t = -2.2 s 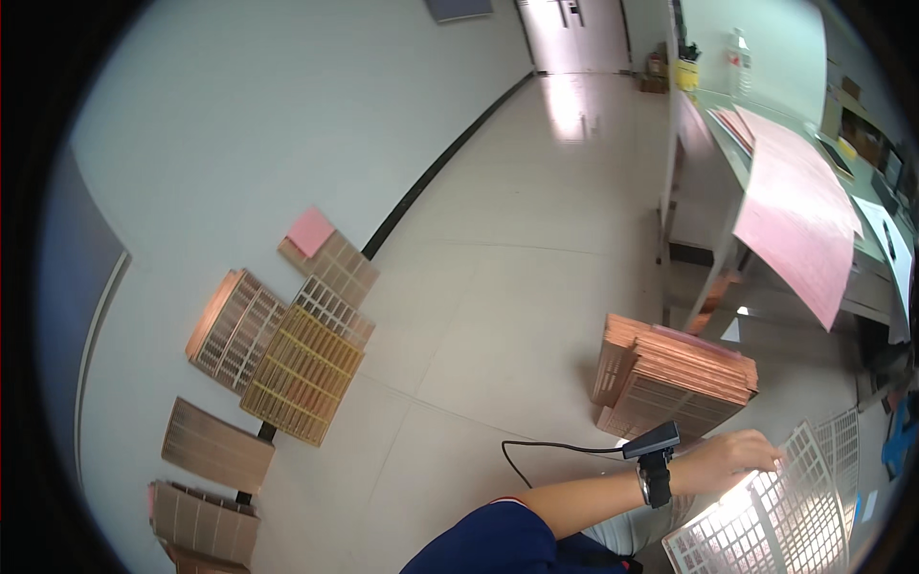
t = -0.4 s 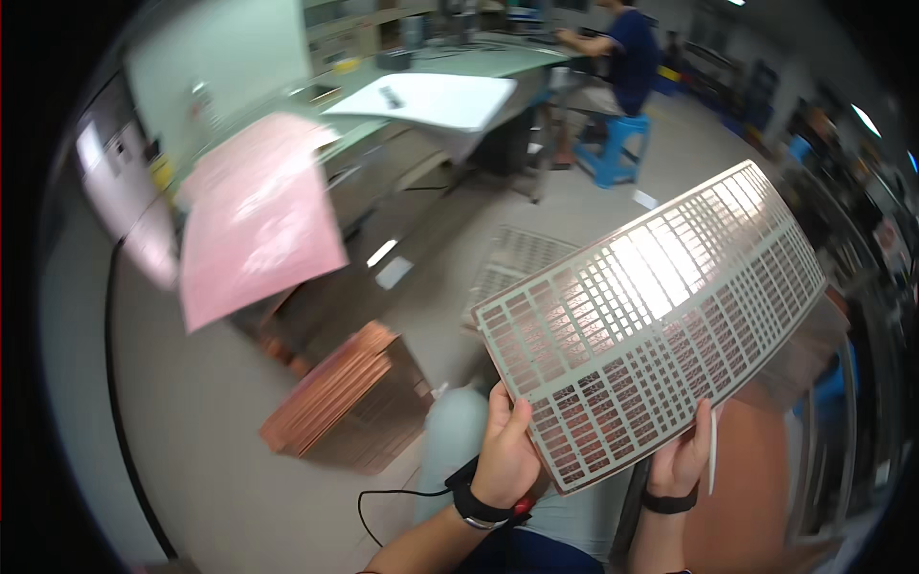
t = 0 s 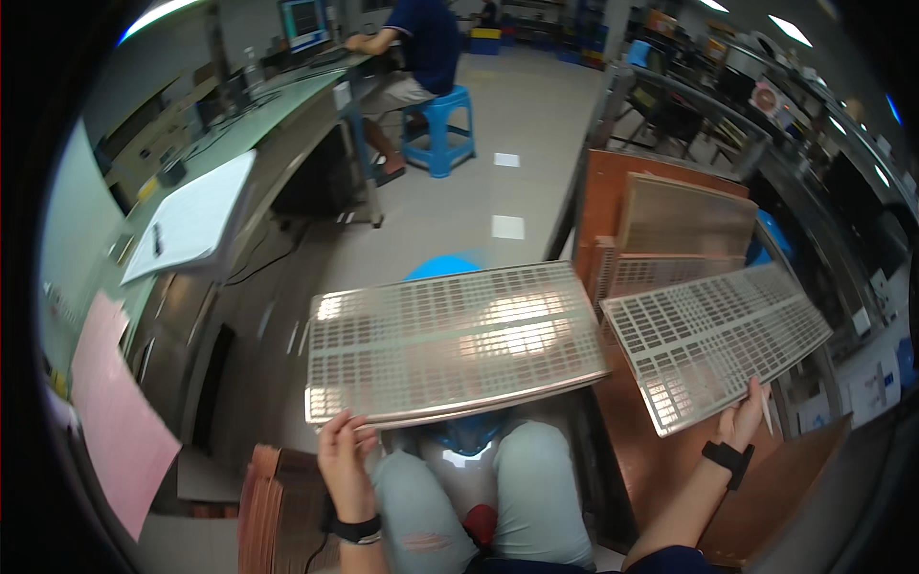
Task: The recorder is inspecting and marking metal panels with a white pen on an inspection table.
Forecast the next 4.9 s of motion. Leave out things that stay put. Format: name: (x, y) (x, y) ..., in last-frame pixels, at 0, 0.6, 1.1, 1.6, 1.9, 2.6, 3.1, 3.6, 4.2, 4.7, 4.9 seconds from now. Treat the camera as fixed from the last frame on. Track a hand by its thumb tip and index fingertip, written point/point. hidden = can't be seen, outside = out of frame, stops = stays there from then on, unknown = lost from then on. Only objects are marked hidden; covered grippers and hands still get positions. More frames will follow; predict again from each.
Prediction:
copper grid-patterned metal panel: (718, 342) (670, 300) stops
copper grid-patterned metal panel: (457, 340) (473, 338) (454, 343) (451, 340) (481, 354) (459, 331) (462, 346) (448, 354) (466, 339) (485, 333) (481, 331)
white pen: (767, 412) (679, 396) (596, 378) (652, 350) (705, 378) (672, 407) (637, 414) (628, 424) (643, 408) (636, 387) (635, 401)
left hand: (346, 428)/(347, 414) (313, 410)/(314, 397) (310, 411)/(308, 407) (304, 409)/(307, 397) (296, 403)/(306, 388) (393, 404)/(399, 378) (378, 406)/(391, 381) (364, 407)/(378, 383) (379, 425)/(390, 394) (398, 440)/(412, 409) (372, 420)/(395, 398)
right hand: (755, 377)/(760, 361) (716, 317)/(714, 315) (598, 347)/(597, 329) (632, 332)/(627, 319) (674, 355)/(655, 350) (640, 373)/(615, 373) (590, 385)/(572, 392) (580, 395)/(565, 400) (599, 376)/(576, 376) (592, 348)/(573, 329) (596, 363)/(576, 342)

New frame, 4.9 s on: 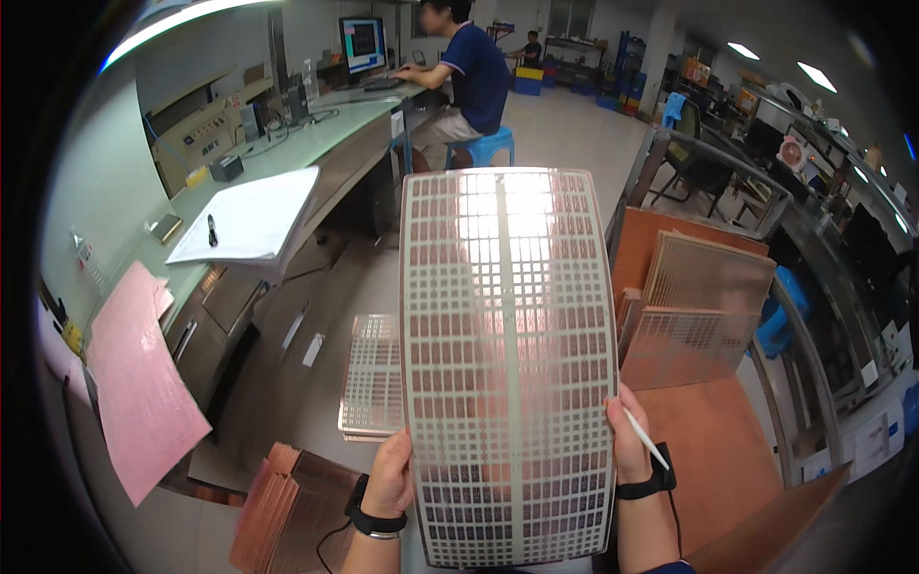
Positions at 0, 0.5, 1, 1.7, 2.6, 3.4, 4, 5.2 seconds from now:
copper grid-patterned metal panel: (510, 364) (494, 353) (509, 354) (530, 148) (543, 387) (534, 389) (548, 392) (491, 434)
white pen: (645, 438) (641, 455) (642, 449) (702, 318) (663, 366) (648, 374) (671, 391) (684, 457)
left hand: (401, 434)/(424, 417) (375, 383)/(390, 376) (390, 393)/(402, 383) (359, 302)/(372, 275) (449, 386)/(458, 358) (440, 396)/(444, 373) (394, 407)/(429, 384) (340, 453)/(362, 453)
right hand: (613, 401)/(596, 381) (609, 421)/(593, 400) (613, 413)/(598, 410) (691, 257)/(685, 242) (630, 340)/(626, 311) (617, 353)/(619, 322) (636, 359)/(620, 347) (659, 435)/(650, 435)

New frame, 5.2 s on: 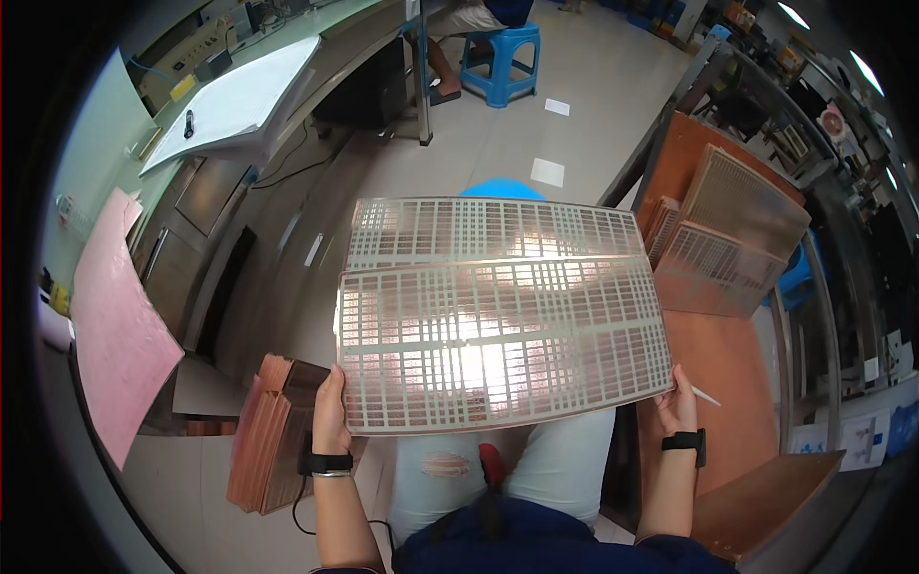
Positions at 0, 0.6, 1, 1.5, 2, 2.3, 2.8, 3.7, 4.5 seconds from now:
copper grid-patterned metal panel: (505, 342) (513, 343) (535, 343) (555, 346) (562, 344) (522, 344) (561, 345) (503, 353) (463, 349)
white pen: (702, 395) (711, 378) (722, 384) (724, 387) (723, 388) (722, 388) (721, 389) (673, 394) (669, 430)
left hand: (334, 364)/(358, 362) (326, 364)/(351, 365) (325, 363)/(342, 373) (325, 355)/(346, 356) (322, 353)/(342, 358) (321, 352)/(341, 358) (321, 351)/(340, 357) (288, 354)/(304, 361) (289, 357)/(290, 363)
right hand: (680, 365)/(671, 363) (691, 342)/(675, 334) (703, 341)/(686, 333) stops

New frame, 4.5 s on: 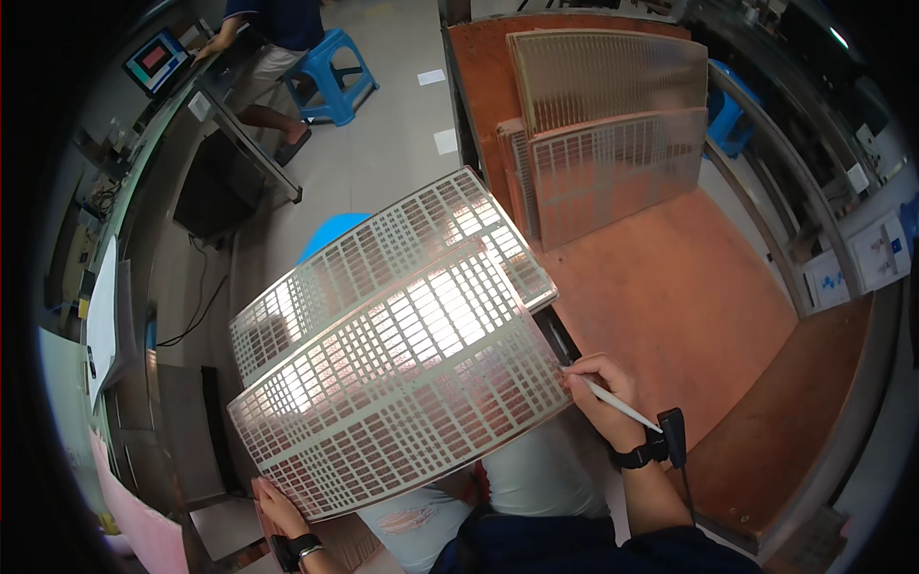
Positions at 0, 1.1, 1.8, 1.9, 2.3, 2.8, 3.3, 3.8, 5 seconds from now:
copper grid-patterned metal panel: (402, 385) (405, 387) (403, 391) (399, 390) (383, 392) (280, 461) (380, 463) (390, 466) (692, 241)
white pen: (620, 405) (622, 391) (637, 385) (625, 381) (593, 363) (682, 319) hidden hidden (754, 299)
left hand: (261, 477)/(270, 477) (259, 480)/(271, 478) (267, 478)/(280, 475) (269, 478)/(283, 477) (268, 476)/(281, 474) (246, 483)/(248, 475) (281, 475)/(277, 451) (293, 480)/(299, 456) (342, 446)/(351, 426)
right hand: (572, 379)/(572, 369) (572, 376)/(575, 373) (616, 331)/(596, 321) (602, 326)/(583, 314) (555, 328)/(547, 307) (640, 270)/(630, 254) (651, 259)/(626, 244) (650, 286)/(623, 271) (731, 264)/(737, 250)

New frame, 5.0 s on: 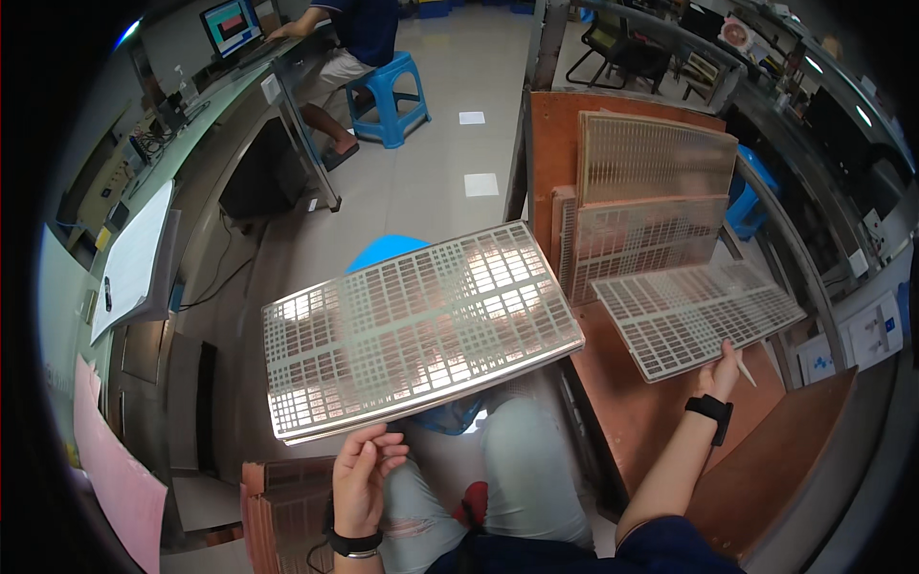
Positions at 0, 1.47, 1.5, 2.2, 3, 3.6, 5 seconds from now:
copper grid-patterned metal panel: (696, 316) (626, 257) stops
copper grid-patterned metal panel: (425, 329) (382, 347) (383, 353) (423, 389) (373, 322) (409, 371) (469, 369)
white pen: (744, 370) (629, 335) (635, 333) (687, 348) (659, 406) (628, 414) (729, 372)
left hand: (369, 443)/(379, 427) (250, 440)/(265, 427) (250, 445)/(265, 429) (285, 467)/(288, 439) (306, 446)/(320, 397) (340, 425)/(350, 395) (325, 454)/(339, 432)
right hand: (727, 338)/(734, 327) (602, 318)/(599, 301) (606, 315)/(603, 300) (652, 326)/(648, 310) (624, 370)/(594, 354) (579, 391)/(538, 366) (710, 315)/(695, 293)

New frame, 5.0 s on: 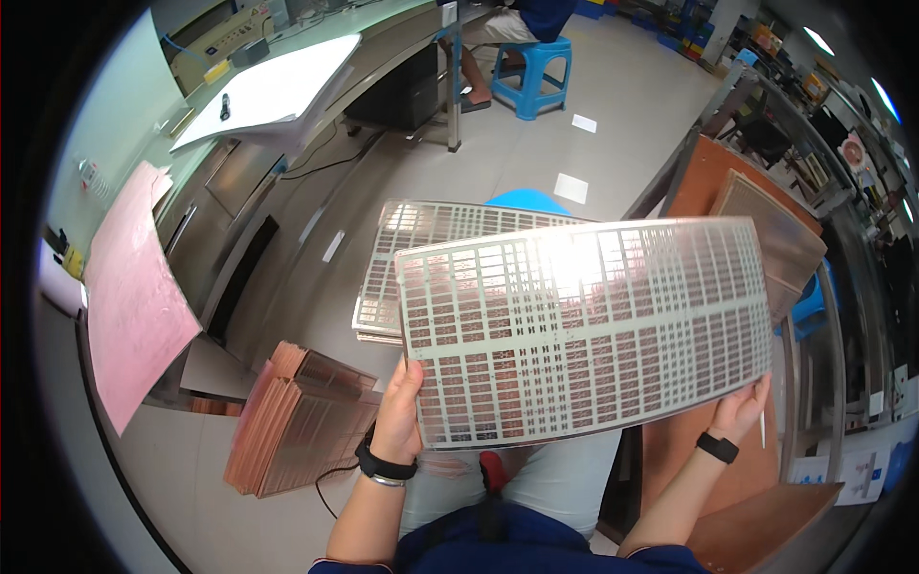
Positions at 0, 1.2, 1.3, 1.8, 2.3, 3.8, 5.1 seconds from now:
copper grid-patterned metal panel: (589, 331) (533, 366) (535, 367) (561, 366) (568, 365) (568, 375) (565, 300)
white pen: (762, 428) (741, 410) (739, 411) (739, 415) (734, 418) (758, 439) (702, 412)
left hand: (412, 359)/(433, 344) (343, 355)/(365, 362) (344, 355)/(362, 362) (343, 353)/(356, 365) (340, 350)/(348, 349) (322, 337)/(334, 307) (482, 388)/(480, 348)
right hand: (766, 374)/(761, 352) (722, 370)/(705, 361) (714, 374)/(700, 365) (718, 379)/(704, 367) (716, 383)/(703, 370) (751, 389)/(742, 365) (668, 376)/(644, 364)

